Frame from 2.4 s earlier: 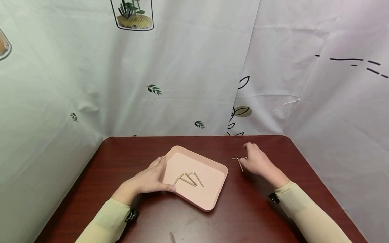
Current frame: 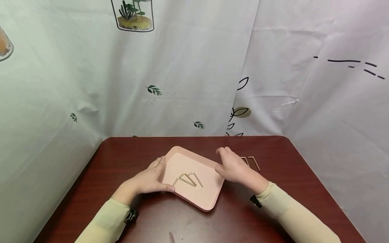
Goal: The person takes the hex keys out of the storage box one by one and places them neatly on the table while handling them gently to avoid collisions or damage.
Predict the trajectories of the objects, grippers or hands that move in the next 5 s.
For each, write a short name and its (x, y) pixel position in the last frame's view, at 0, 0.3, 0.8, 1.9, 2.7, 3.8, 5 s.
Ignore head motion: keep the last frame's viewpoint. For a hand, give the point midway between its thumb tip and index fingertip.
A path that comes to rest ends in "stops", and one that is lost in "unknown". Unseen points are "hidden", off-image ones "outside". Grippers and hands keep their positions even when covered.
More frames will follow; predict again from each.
right hand: (216, 161) (213, 162) (208, 166) (199, 175) (198, 185) stops

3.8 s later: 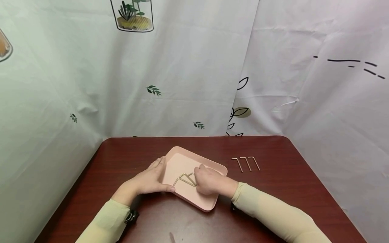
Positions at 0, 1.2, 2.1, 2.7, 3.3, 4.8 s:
metal L-shaped hex key: (194, 176) (194, 176) (193, 175) (196, 174) (199, 171) (208, 166)
right hand: (197, 184) (196, 183) (196, 182) (199, 179) (202, 177) (210, 172)

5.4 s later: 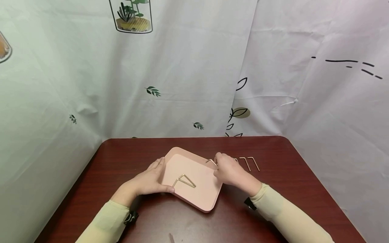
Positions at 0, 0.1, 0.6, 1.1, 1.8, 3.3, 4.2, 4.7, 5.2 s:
metal L-shaped hex key: (214, 163) (215, 162) (221, 162) (228, 161) (239, 159) (256, 159) (263, 159) stops
right hand: (216, 170) (217, 170) (223, 168) (230, 167) (240, 165) (259, 165) (265, 167) stops

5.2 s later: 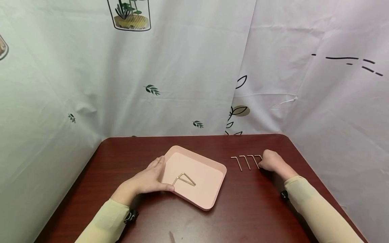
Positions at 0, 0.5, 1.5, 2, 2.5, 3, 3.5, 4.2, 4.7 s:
right hand: (264, 166) (264, 167) (264, 166) (261, 160) (253, 155) (243, 154) (235, 155) (224, 158) (215, 160)

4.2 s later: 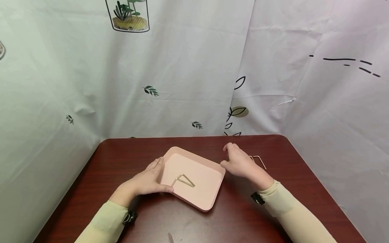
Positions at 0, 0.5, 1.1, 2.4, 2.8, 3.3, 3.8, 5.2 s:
right hand: (223, 159) (214, 161) (207, 165) (195, 173) (193, 175) (190, 174) (189, 176) (184, 181)

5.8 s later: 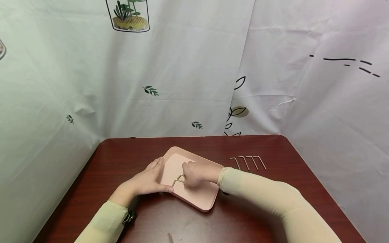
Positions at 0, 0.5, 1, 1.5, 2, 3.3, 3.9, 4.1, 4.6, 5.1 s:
metal L-shaped hex key: (184, 176) (183, 176) (183, 175) (183, 175) (183, 175) (185, 172) (189, 167) (192, 166) (198, 166) (204, 164)
right hand: (185, 180) (185, 179) (184, 178) (184, 178) (184, 178) (187, 176) (191, 174) (193, 173) (198, 171) (203, 169)

